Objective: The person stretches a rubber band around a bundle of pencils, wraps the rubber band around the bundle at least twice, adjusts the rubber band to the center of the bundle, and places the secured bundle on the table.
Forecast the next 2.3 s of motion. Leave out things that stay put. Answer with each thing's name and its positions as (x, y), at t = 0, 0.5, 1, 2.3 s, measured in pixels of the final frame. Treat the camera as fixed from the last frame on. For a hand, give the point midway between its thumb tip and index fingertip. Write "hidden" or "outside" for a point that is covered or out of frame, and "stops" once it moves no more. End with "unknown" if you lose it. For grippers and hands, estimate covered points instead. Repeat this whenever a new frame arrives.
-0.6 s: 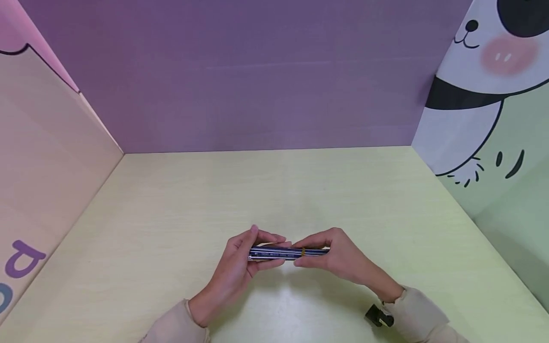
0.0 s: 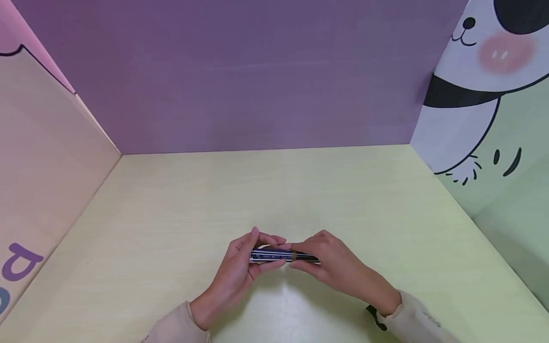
bundle of dark blue pencils with rubber band: (287, 255) (286, 251) (293, 232) (293, 219)
left hand: (259, 233) (259, 231) (254, 230) (252, 221)
right hand: (281, 254) (293, 255) (299, 236) (317, 216)

